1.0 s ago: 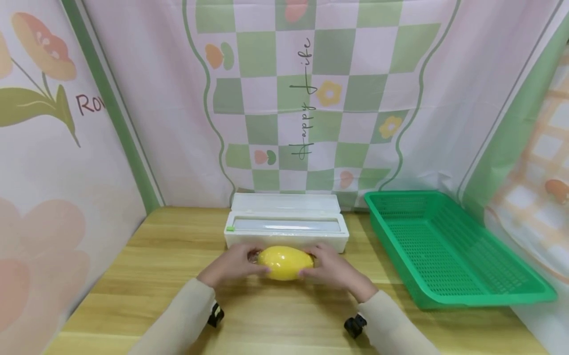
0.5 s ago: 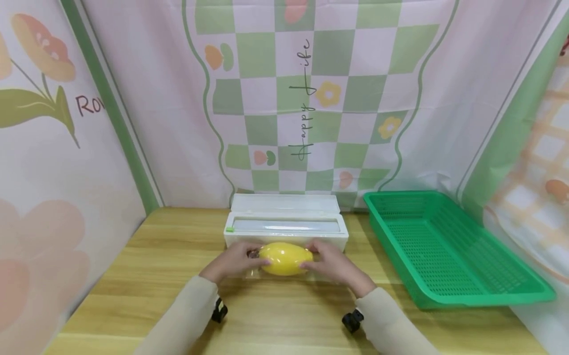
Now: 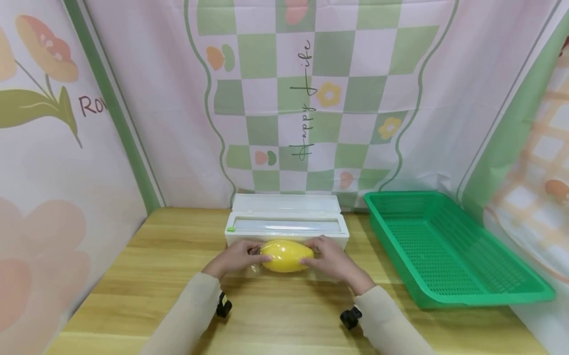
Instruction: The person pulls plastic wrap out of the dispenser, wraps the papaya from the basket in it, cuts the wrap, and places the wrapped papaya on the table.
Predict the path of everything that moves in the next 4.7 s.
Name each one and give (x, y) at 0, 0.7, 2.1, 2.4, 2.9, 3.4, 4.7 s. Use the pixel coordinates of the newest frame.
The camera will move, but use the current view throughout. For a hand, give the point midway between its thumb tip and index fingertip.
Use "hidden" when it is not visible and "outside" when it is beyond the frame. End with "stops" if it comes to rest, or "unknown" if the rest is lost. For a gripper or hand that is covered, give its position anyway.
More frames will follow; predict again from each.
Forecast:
left hand: (283, 253) (260, 243) (246, 223) stops
right hand: (313, 253) (311, 252) (288, 230) (262, 225) (244, 228) (243, 231) (249, 231)

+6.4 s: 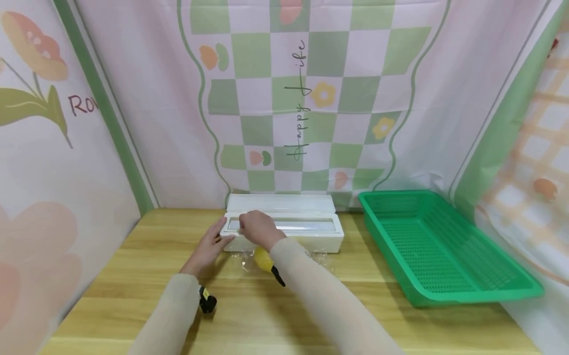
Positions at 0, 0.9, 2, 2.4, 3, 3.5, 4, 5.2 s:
right hand: (253, 231) (262, 232) (280, 232) (290, 232) (301, 233) (314, 232) (324, 233) (345, 233)

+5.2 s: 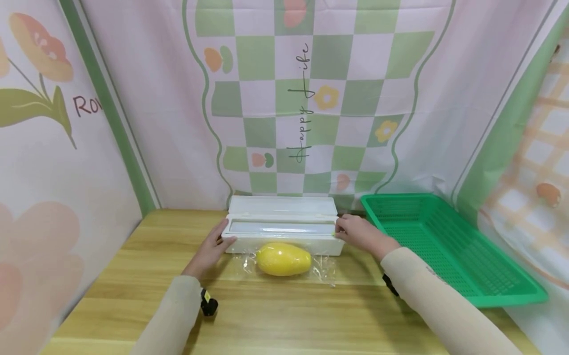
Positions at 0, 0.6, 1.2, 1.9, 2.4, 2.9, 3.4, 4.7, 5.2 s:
yellow papaya: (284, 259) (284, 259) (284, 259) (284, 259) (283, 258) (283, 258) (283, 258) (286, 260) (286, 277)
clear plastic wrap sheet: (287, 262) (287, 262) (287, 262) (287, 262) (283, 261) (283, 260) (283, 260) (287, 263) (287, 279)
left hand: (242, 226) (242, 226) (242, 226) (244, 224) (283, 253) (285, 259) (285, 258) (289, 255) (286, 269)
right hand: (347, 235) (352, 235) (353, 234) (340, 224) (311, 254) (306, 259) (305, 255) (305, 257) (310, 273)

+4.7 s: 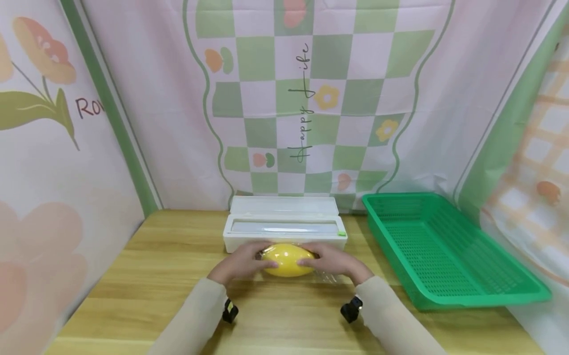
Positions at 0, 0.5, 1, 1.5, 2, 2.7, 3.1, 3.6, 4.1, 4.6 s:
yellow papaya: (287, 259) (288, 276) (288, 283) (285, 280) (288, 281) (289, 278) (288, 286) (291, 286) (289, 291) (283, 294)
clear plastic wrap sheet: (289, 262) (289, 278) (288, 285) (284, 282) (288, 282) (289, 281) (288, 288) (295, 290) (294, 296) (284, 301)
left hand: (291, 255) (288, 269) (285, 277) (284, 268) (292, 276) (292, 272) (291, 274) (295, 262) (289, 276) (286, 275)
right hand: (307, 256) (311, 272) (314, 276) (303, 278) (304, 278) (304, 272) (305, 279) (307, 275) (308, 281) (300, 273)

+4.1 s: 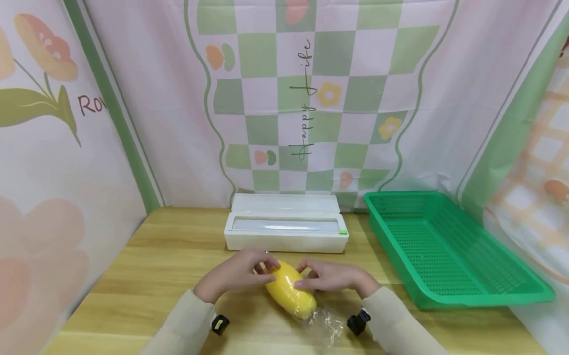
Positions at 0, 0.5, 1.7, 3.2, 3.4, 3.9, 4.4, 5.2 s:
clear plastic wrap sheet: (294, 294) (285, 299) (284, 295) (286, 291) stops
left hand: (289, 274) (287, 273) (287, 316) (292, 291) (294, 292) (296, 292) (295, 293) (284, 293)
right hand: (308, 279) (300, 271) (299, 271) (316, 303) (315, 316) (314, 302) (305, 297) (293, 279)

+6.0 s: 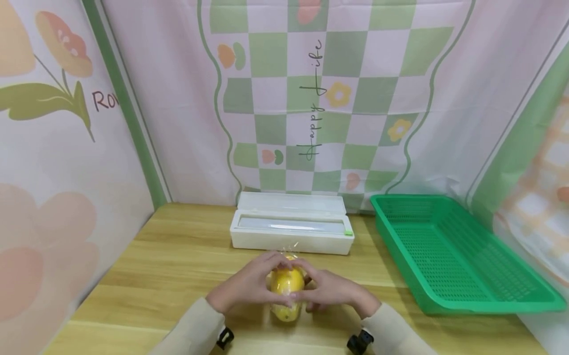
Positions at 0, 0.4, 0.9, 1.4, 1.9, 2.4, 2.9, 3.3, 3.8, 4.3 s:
left hand: (303, 290) (302, 288) (299, 287) (293, 287) (289, 262) (299, 265) (304, 261) (308, 261) (304, 242) (302, 252)
right hand: (301, 277) (303, 277) (301, 278) (300, 278) (298, 283) (295, 286) stops

